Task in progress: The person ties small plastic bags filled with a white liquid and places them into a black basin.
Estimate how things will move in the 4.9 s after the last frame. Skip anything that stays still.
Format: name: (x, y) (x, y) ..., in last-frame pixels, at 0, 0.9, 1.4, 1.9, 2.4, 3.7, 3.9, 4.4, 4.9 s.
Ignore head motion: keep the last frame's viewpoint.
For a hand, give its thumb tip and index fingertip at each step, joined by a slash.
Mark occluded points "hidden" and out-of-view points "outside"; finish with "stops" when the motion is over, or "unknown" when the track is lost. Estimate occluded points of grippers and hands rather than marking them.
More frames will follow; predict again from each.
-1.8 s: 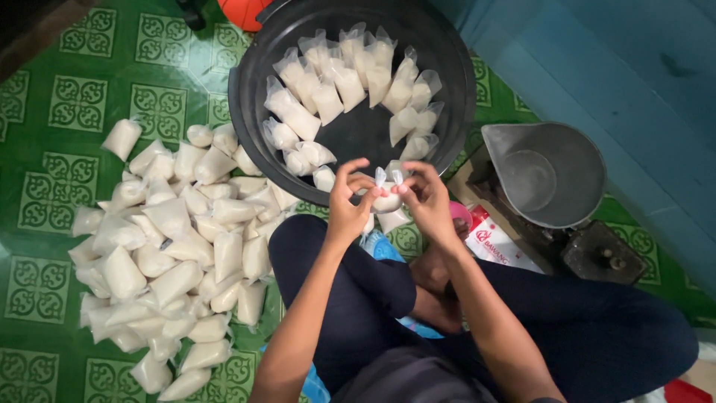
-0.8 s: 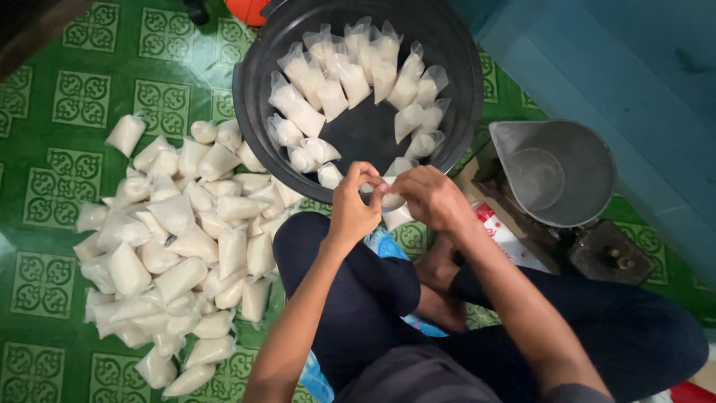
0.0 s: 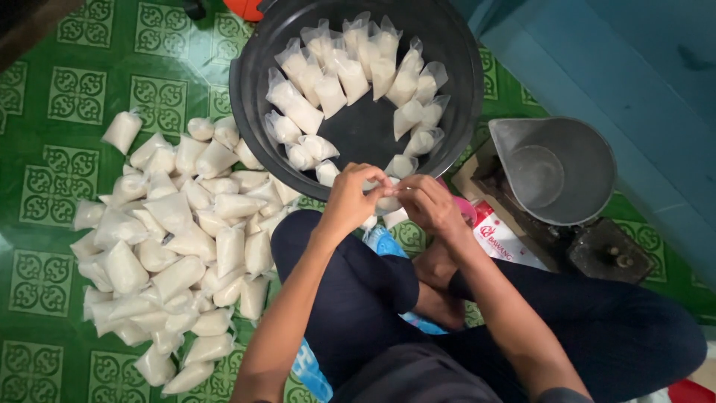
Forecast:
left hand: (390, 190)/(387, 187) (389, 196)/(385, 184) (383, 180)/(384, 189) (375, 173)/(370, 184) (389, 180)/(382, 188) (389, 184)/(387, 178) (383, 182)/(376, 161) (380, 186)/(377, 158) (383, 187)/(386, 172)
right hand: (397, 190)/(396, 194) (405, 189)/(403, 185) (400, 191)/(396, 192) (398, 197)/(393, 204) (394, 188)/(399, 188) (385, 181)/(383, 174) (388, 178)/(386, 176) (403, 183)/(389, 183) (392, 194)/(398, 190)

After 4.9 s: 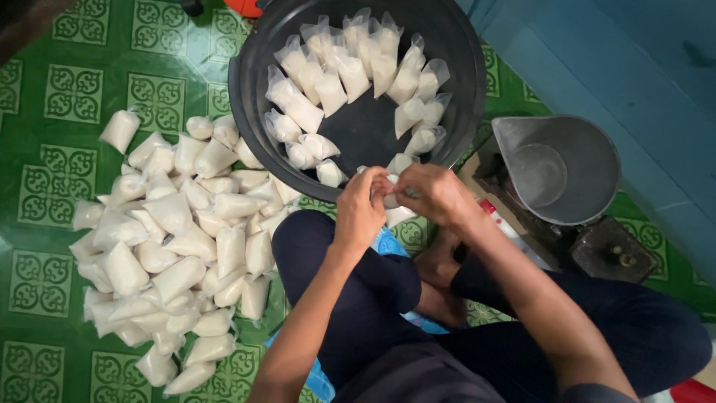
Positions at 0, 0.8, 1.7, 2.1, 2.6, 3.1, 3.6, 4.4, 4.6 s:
small white-filled plastic bag: (392, 195) (397, 193) (404, 190) (406, 184) (434, 195) (466, 157) (426, 220) (434, 232) (434, 232)
left hand: (385, 189)/(388, 174) (393, 188)/(391, 184) (398, 177)/(389, 185) (419, 204)/(399, 158) (448, 223)/(432, 193) (382, 255)/(376, 266) (425, 294)/(429, 286) (438, 215)/(497, 261) (445, 185)/(474, 207)
right hand: (394, 196)/(400, 192) (403, 185)/(408, 185) (415, 182)/(419, 188) (433, 176)/(428, 181) (463, 178)/(414, 182) (462, 156)/(453, 155) (414, 218)/(439, 217) (351, 111)/(354, 103) (354, 74)/(343, 55)

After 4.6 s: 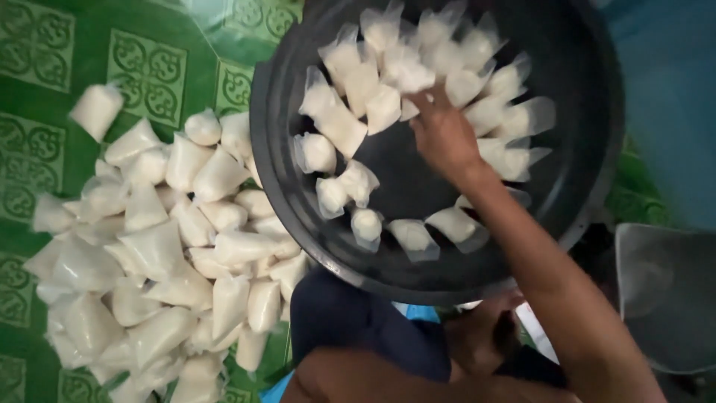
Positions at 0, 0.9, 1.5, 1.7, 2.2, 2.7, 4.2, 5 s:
small white-filled plastic bag: (383, 107) (402, 160) (504, 350) (498, 352) (500, 365) (485, 345) (488, 369) (490, 376)
left hand: (527, 322)/(579, 391) (347, 225)/(353, 205) outside/(515, 328) outside/(523, 364) outside/(517, 362) (496, 399)/(494, 338) outside/(523, 381) outside/(512, 402)
right hand: (415, 121)/(406, 94) (427, 161)/(424, 169) outside outside outside/(542, 402) outside/(538, 363) outside outside/(541, 399)

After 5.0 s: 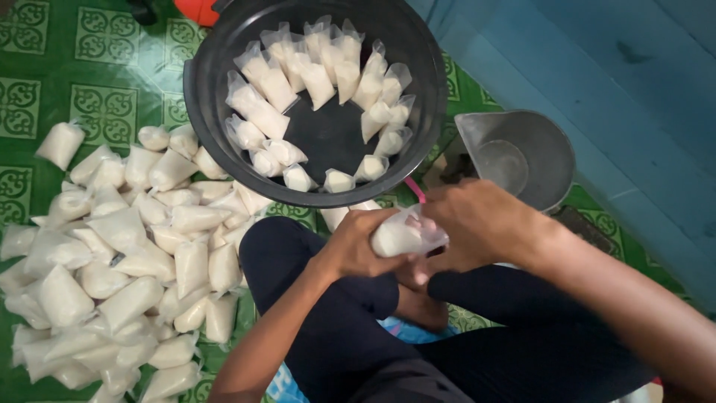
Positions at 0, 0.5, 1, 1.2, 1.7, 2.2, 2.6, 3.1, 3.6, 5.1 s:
small white-filled plastic bag: (403, 235) (385, 250) (397, 265) (412, 253) (405, 244) (385, 232) (391, 225) (393, 244) (419, 253) (418, 259)
left hand: (413, 261)/(405, 223) (400, 274)/(391, 252) (404, 286)/(405, 252) (407, 276)/(418, 220) (418, 267)/(420, 228) (420, 262)/(418, 211) (408, 248)/(395, 227) (414, 271)/(395, 257) (432, 276)/(428, 258) (432, 283)/(412, 266)
right hand: (418, 275)/(432, 224) (415, 257)/(435, 249) (451, 251)/(459, 249) (443, 226)/(432, 222) (413, 235)/(403, 229) (387, 215)/(393, 218) (426, 245)/(431, 201) (424, 251)/(437, 245) (465, 280)/(456, 233) (449, 245)/(458, 240)

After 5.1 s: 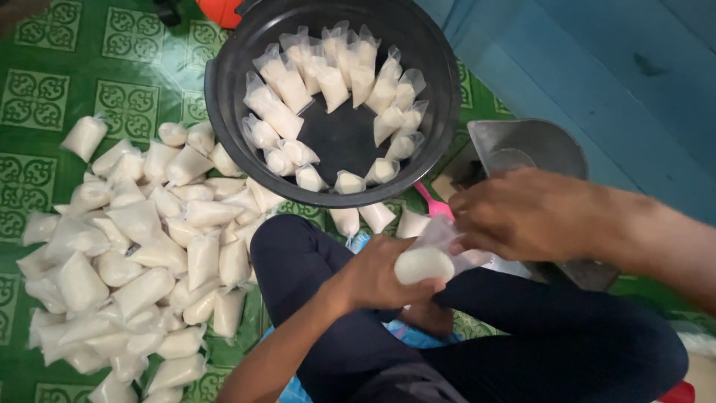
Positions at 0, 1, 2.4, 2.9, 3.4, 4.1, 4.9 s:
small white-filled plastic bag: (426, 261) (390, 191) (390, 197) (391, 206) (391, 216) (382, 257) (391, 188)
left hand: (440, 285)/(420, 268) (385, 190)/(384, 186) (372, 198)/(370, 194) (367, 195)/(368, 190) (368, 202)/(362, 216) (382, 238)/(362, 258) (398, 191)/(384, 181)
right hand: (457, 248)/(467, 243) (412, 182)/(406, 181) (402, 195)/(400, 182) (402, 196)/(402, 177) (416, 204)/(420, 212) (406, 246)/(429, 259) (387, 207)/(392, 213)

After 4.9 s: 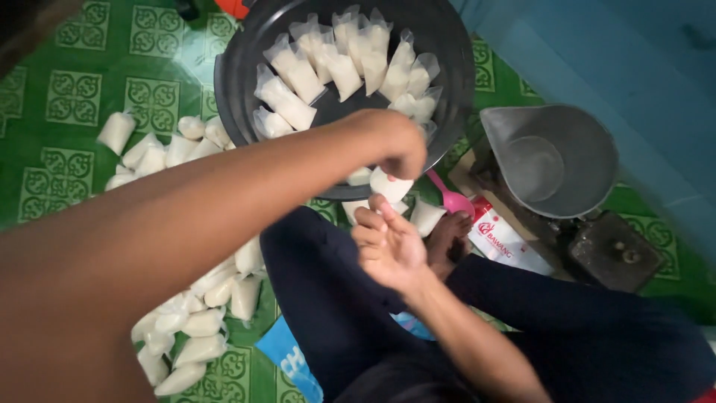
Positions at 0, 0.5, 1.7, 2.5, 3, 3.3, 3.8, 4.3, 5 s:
small white-filled plastic bag: (392, 184) (450, 315) (435, 156) (376, 182) (366, 187) (362, 188) stops
left hand: (401, 186)/(388, 176) (386, 300)/(418, 288) (436, 156)/(419, 167) (351, 175)/(350, 186) (362, 181)/(359, 183) (362, 186)/(360, 182) (356, 176)/(352, 162) (364, 180)/(353, 173) (358, 178)/(363, 173)
right hand: (385, 205)/(390, 211) (421, 242)/(410, 236) (418, 184)/(411, 186) (393, 173)/(398, 184) (376, 177)/(375, 180) (373, 172)/(370, 169) (370, 170)/(381, 148) (364, 179)/(365, 168) (365, 192)/(364, 191)

